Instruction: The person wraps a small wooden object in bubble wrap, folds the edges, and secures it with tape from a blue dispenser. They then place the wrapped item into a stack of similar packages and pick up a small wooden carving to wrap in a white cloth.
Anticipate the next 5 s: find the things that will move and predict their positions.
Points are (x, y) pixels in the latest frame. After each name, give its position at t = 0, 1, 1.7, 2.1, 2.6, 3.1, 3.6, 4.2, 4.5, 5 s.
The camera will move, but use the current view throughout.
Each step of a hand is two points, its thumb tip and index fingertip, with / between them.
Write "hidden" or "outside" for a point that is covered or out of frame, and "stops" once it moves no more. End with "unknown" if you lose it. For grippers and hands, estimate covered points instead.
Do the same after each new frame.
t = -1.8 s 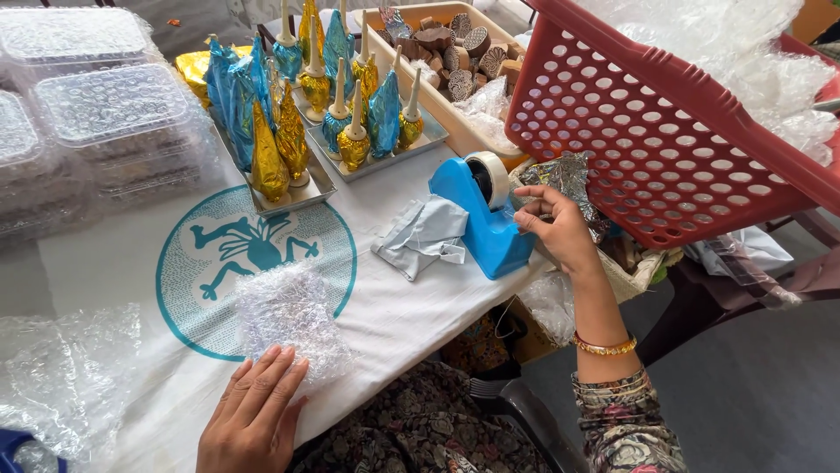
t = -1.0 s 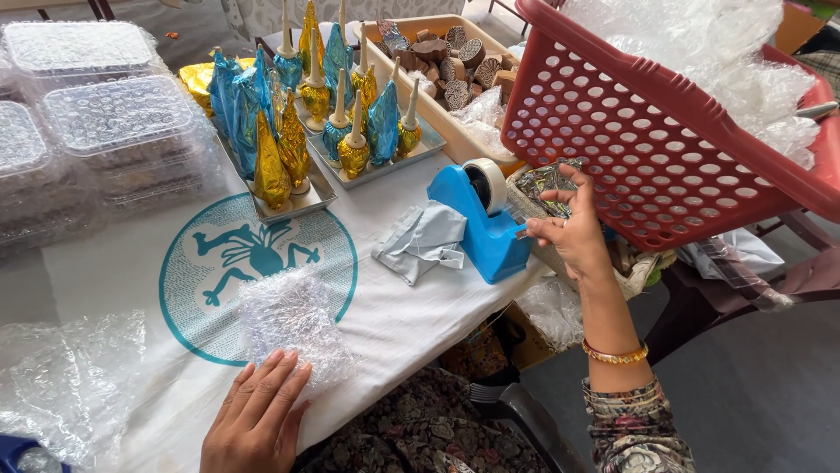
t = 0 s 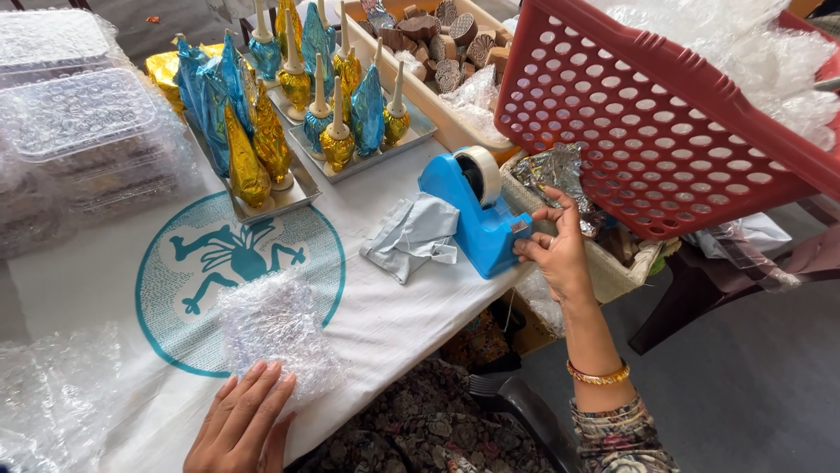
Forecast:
bubble-wrapped plastic box: (278, 336) (260, 332) (259, 331) (259, 329) (258, 328) (258, 330) (260, 328) (263, 324) (262, 313) (261, 256)
strip of clear tape: (522, 201) (284, 329) (268, 319) (277, 311) (274, 310) (273, 308) hidden hidden hidden hidden
left hand: (291, 421)/(295, 376) (296, 402)/(287, 368) (299, 399)/(288, 367) (296, 400)/(288, 369) (294, 400)/(285, 366) (291, 400)/(287, 368) (290, 401)/(286, 368) (279, 396)/(282, 362) (277, 382)/(271, 348) (169, 299)/(137, 261)
right hand: (519, 243)/(550, 193) (301, 362)/(266, 304) (292, 347)/(243, 285) (293, 343)/(261, 276) (285, 340)/(262, 274) (284, 334)/(259, 279) (308, 349)/(284, 328) (307, 408)/(285, 363) (291, 385)/(266, 341) (307, 255)/(298, 221)

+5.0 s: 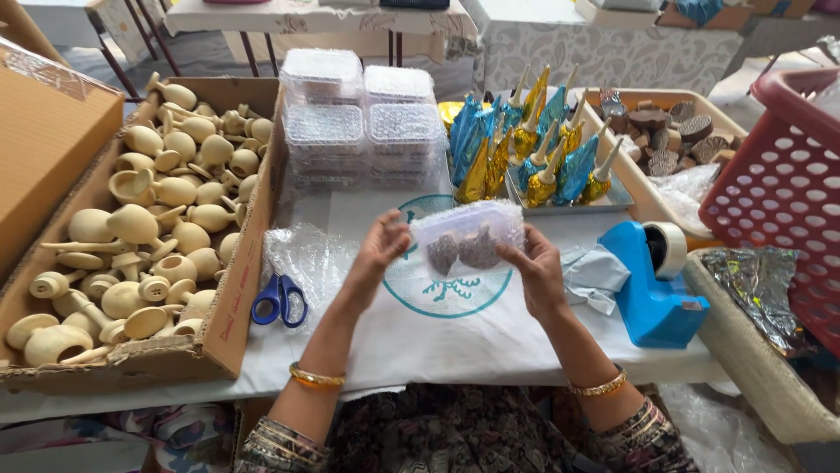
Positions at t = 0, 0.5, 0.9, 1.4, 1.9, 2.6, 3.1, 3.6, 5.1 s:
bubble-wrapped plastic box: (467, 236) (426, 227) (375, 145) (344, 113) (345, 108) (336, 106) stops
left hand: (407, 238)/(394, 212) (384, 215)/(389, 210) (327, 137)/(317, 133) (307, 110)/(299, 112) (306, 106)/(301, 105) (314, 119)/(307, 96) (315, 116)/(308, 98) (316, 115)/(307, 97) (288, 121)/(254, 88)
right hand: (500, 247)/(501, 224) (465, 232)/(458, 218) (415, 148)/(425, 144) (374, 124)/(385, 111) (390, 138)/(379, 102) (373, 134)/(364, 102) (379, 124)/(368, 96) (379, 119)/(371, 92) (384, 140)/(365, 83)

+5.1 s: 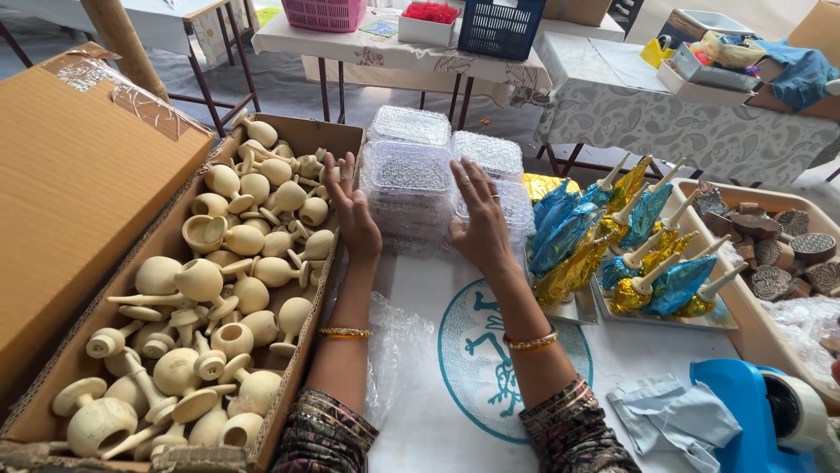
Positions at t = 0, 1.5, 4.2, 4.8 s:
left hand: (358, 193)/(328, 154) (466, 348)/(463, 319) (463, 354)/(465, 321) (459, 357)/(462, 323)
right hand: (458, 221)/(450, 163) (487, 360)/(482, 334) unknown

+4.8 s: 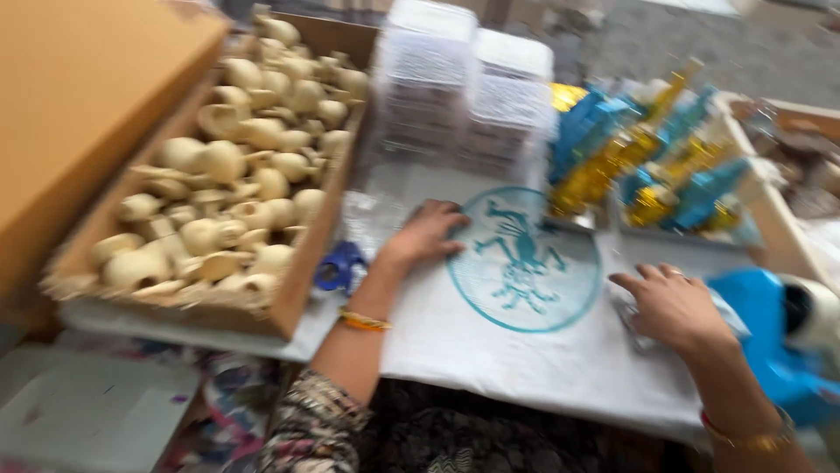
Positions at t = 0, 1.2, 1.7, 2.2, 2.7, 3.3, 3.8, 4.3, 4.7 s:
left hand: (462, 250)/(468, 221) (461, 262)/(472, 227) (465, 264)/(472, 231) (467, 259)/(476, 226) (468, 258)/(477, 224) (468, 229)/(473, 216) (485, 240)/(488, 226) (487, 246)/(491, 230) (488, 251)/(492, 232)
right hand: (634, 314)/(608, 270) (789, 196)/(772, 184) (778, 219)/(786, 193) (751, 228)/(769, 203) (823, 167)/(839, 140) (529, 291)/(493, 244) (583, 286)/(578, 230) (584, 224)/(578, 222) (578, 223)/(584, 223)

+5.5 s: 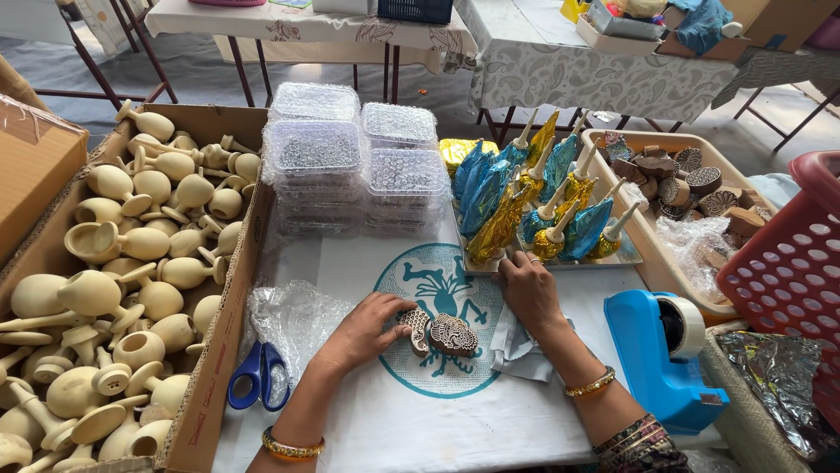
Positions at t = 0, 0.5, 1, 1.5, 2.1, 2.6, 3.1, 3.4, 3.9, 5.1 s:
pale grey-white cloth: (520, 348) (520, 348) (489, 309) (432, 348) (446, 289) (428, 293) (443, 301) (448, 300) (441, 303) (472, 275)
oval carved wooden block: (453, 335) (453, 335) (453, 335) hidden hidden hidden (401, 291) (420, 310) (415, 303) (416, 283)
left hand: (412, 333)/(413, 306) (412, 333)/(414, 304) (423, 364)/(431, 303) (417, 353)/(440, 282) (448, 322)/(448, 289) (433, 304)/(433, 278) (417, 287)/(402, 266) (439, 314)/(420, 277) (433, 303)/(428, 282) (420, 304)/(400, 258)
right hand: (495, 274)/(505, 270) (503, 322)/(506, 288) (498, 334)/(488, 322) (437, 358)/(420, 333) (443, 294)/(445, 285) (436, 301)/(430, 278) (444, 304)/(430, 289) (445, 299)/(433, 291) (431, 311)/(426, 296) (474, 266)/(460, 254)

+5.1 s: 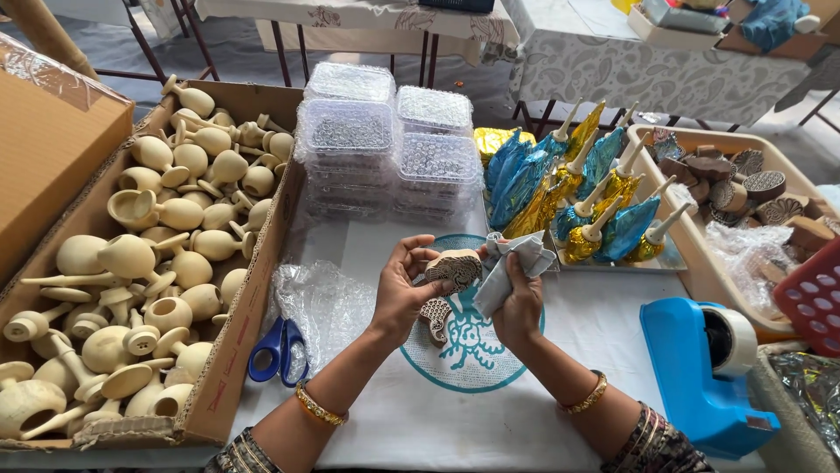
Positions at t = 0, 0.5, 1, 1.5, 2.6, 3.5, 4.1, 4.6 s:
pale grey-white cloth: (512, 265) (498, 267) (494, 264) (485, 266) (480, 277) (461, 292) (450, 306) (491, 279)
oval carved wooden block: (454, 268) (470, 288) (477, 296) (467, 293) (457, 268) (443, 273) (433, 276) (464, 293)
left hand: (457, 290)/(438, 242) (477, 309)/(471, 274) (486, 337)/(488, 266) (486, 326)/(475, 261) (453, 280)/(449, 246) (444, 288)/(455, 270) (443, 288)/(437, 255) (460, 303)/(463, 268)
right hand: (514, 256)/(500, 243) (506, 259)/(476, 249) (505, 256)/(465, 255) (493, 262)/(461, 261) (477, 281)/(459, 274) (463, 298)/(461, 266) (447, 317)/(433, 308) (493, 285)/(474, 253)

